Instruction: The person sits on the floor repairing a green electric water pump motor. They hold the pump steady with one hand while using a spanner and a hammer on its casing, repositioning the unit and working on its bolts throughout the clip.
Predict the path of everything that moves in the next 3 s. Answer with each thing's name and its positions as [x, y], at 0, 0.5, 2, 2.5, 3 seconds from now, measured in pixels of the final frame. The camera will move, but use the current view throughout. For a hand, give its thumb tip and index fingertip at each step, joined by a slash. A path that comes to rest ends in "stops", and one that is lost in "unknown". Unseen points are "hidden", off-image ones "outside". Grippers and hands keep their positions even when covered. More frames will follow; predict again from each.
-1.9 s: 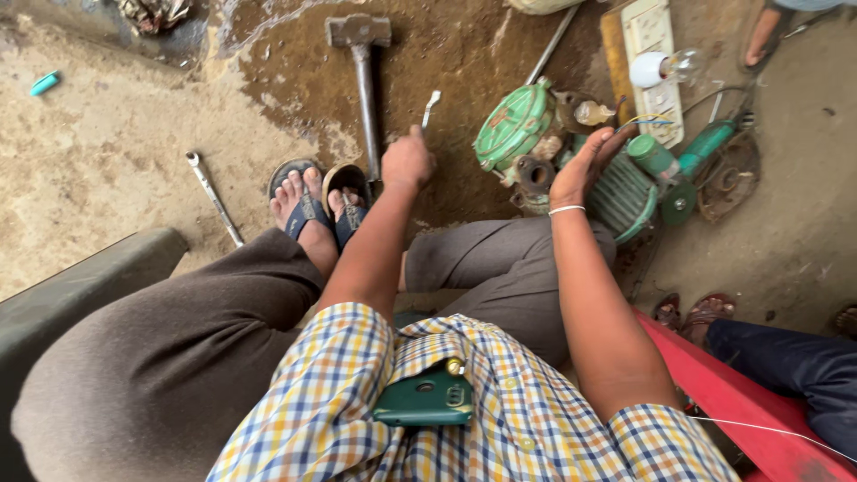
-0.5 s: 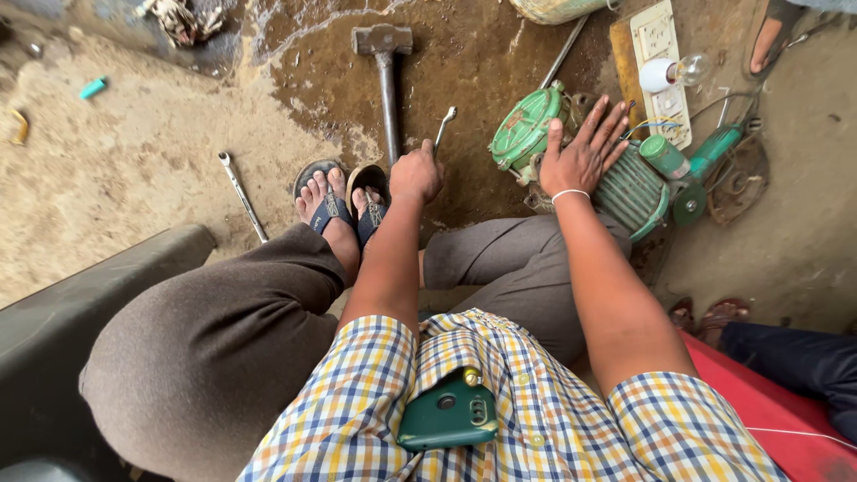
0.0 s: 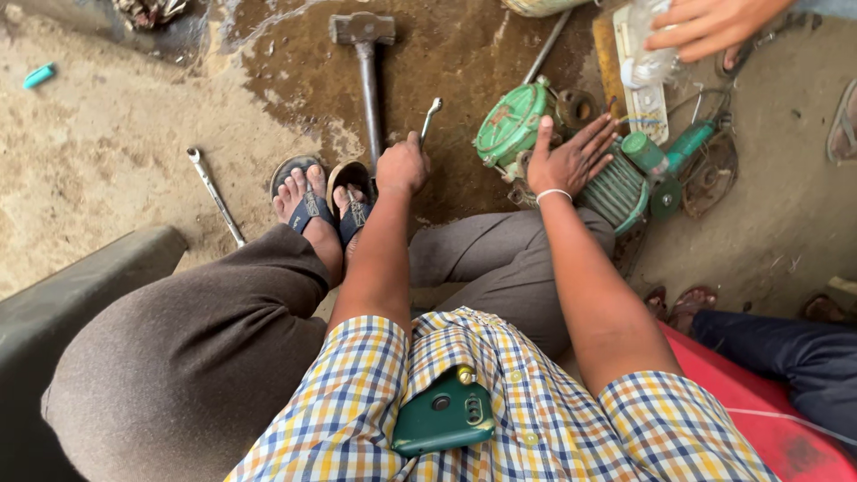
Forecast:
silver offset ring spanner: [424, 129] [461, 62] hidden hidden hidden
left hand: [421, 154]/[413, 148] [447, 97]/[443, 74] unknown

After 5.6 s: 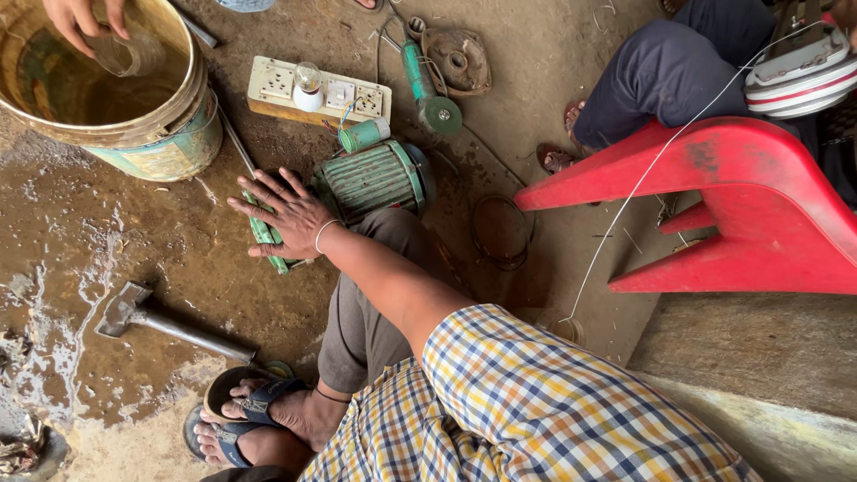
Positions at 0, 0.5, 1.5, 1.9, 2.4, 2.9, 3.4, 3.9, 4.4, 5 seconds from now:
silver offset ring spanner: hidden hidden outside outside outside [137, 311] [290, 256] [302, 256] [302, 269] [301, 278]
right hand: [243, 255]/[222, 195] [264, 212]/[279, 159] [306, 155]/[327, 133] [276, 194]/[301, 147] [273, 214]/[286, 156] [280, 191]/[295, 143] [295, 183]/[307, 135] [294, 188]/[305, 141] [289, 200]/[302, 151] [291, 201]/[302, 152]

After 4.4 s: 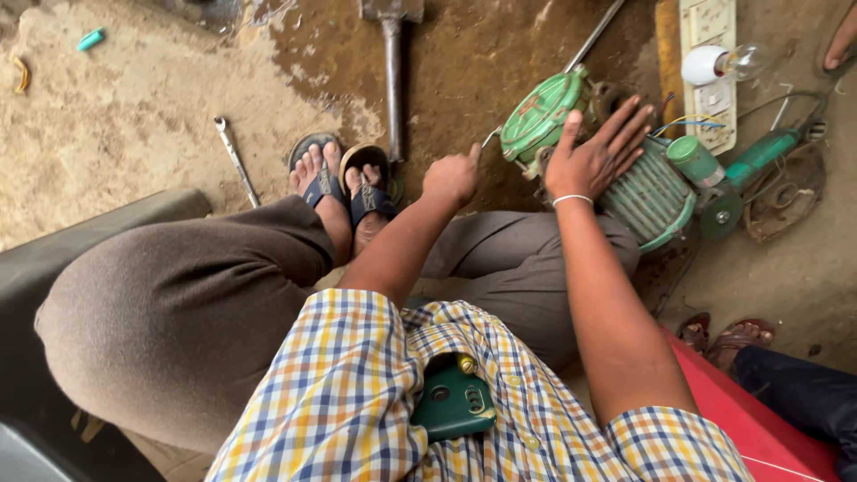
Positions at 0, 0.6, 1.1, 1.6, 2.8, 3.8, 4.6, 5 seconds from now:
left hand: [467, 169]/[475, 148] [450, 174]/[462, 142] [479, 166]/[480, 162] [473, 168]/[477, 152] [480, 151]/[477, 152] [497, 141]/[501, 144] [475, 162]/[476, 164] [463, 171]/[470, 151]

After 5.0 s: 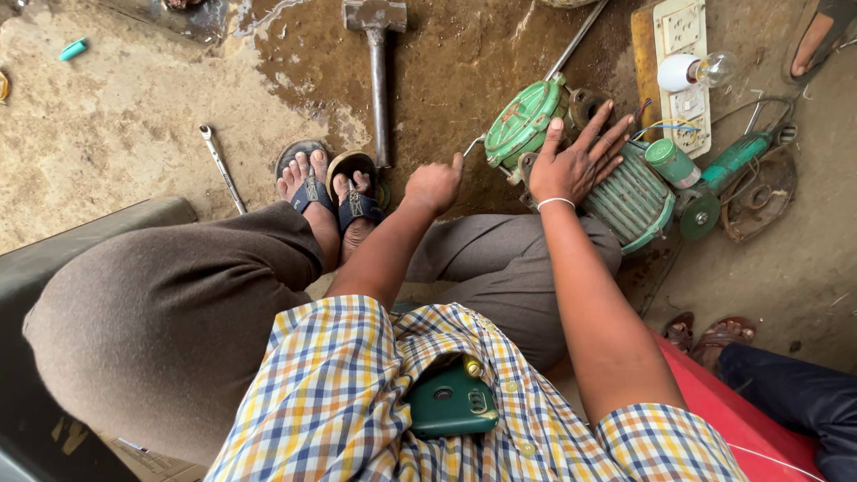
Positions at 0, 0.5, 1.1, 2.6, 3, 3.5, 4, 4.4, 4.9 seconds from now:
silver offset ring spanner: [465, 154] [459, 159] [460, 91] [510, 95] [496, 105] [525, 85] [520, 91] [516, 96] [512, 102]
left hand: [449, 177]/[456, 157] [440, 185]/[456, 153] [443, 127]/[450, 95] [495, 117]/[490, 109] [488, 118]/[482, 108] [505, 115]/[506, 103] [544, 88]/[538, 97] [567, 75]/[570, 64] [497, 120]/[497, 110]
right hand: [557, 119]/[614, 102] [556, 125]/[612, 109] [557, 116]/[606, 102] [540, 115]/[594, 97] [540, 125]/[590, 105] [547, 118]/[598, 100] [545, 118]/[595, 100] [545, 119]/[597, 101] [553, 120]/[606, 104]

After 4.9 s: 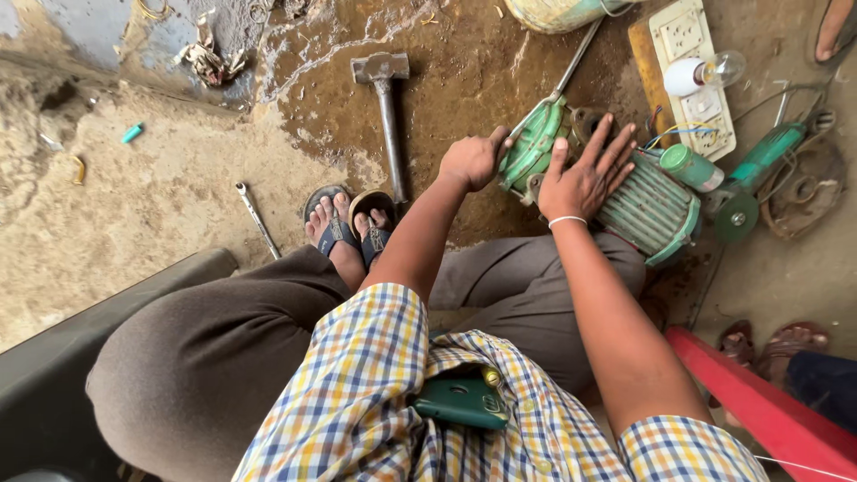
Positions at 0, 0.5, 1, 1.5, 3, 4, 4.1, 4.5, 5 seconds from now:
silver offset ring spanner: [520, 126] [528, 127] [544, 106] hidden hidden [531, 106] [547, 111] [564, 97] [551, 102]
left hand: [507, 144]/[506, 135] [508, 149]/[513, 131] [522, 145]/[524, 142] [568, 114]/[559, 107] [556, 137]/[557, 131] [522, 136]/[523, 119] [534, 137]/[536, 130] [542, 158]/[550, 145] [601, 136]/[607, 134]
right hand: [560, 139]/[612, 117] [572, 145]/[623, 121] [571, 142]/[623, 120] [560, 140]/[610, 117] [560, 140]/[613, 117] [589, 146]/[640, 121] [593, 148]/[645, 123] [595, 149]/[648, 124] [586, 150]/[644, 124]

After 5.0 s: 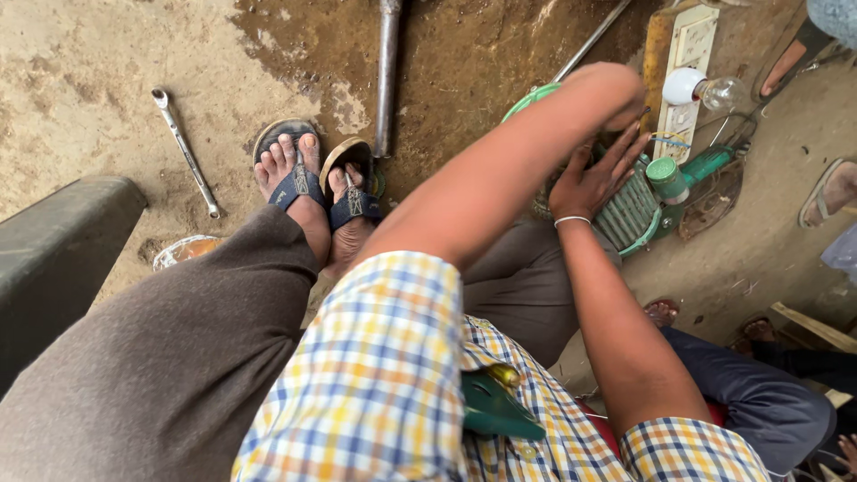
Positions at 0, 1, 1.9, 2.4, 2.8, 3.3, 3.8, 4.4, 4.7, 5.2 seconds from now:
silver offset ring spanner: [563, 77] [529, 75] [446, 131] [404, 160] [457, 158] [474, 145] [463, 159] [454, 156] [449, 161] [446, 85]
left hand: [598, 126]/[600, 125] [500, 106]/[509, 87] [464, 175]/[460, 178] [384, 185]/[387, 164] [431, 186]/[445, 153] [454, 172]/[456, 158] [439, 188]/[449, 159] [422, 189]/[443, 151] [426, 185]/[440, 152] [438, 113]/[436, 93]
right hand: [584, 141]/[639, 126] [591, 141]/[642, 126] [578, 107]/[631, 98] [570, 111]/[621, 101] [562, 113]/[609, 104] [562, 109]/[610, 100] [564, 110]/[612, 101] [542, 126]/[594, 87] [548, 125]/[599, 88] [570, 128]/[625, 110]

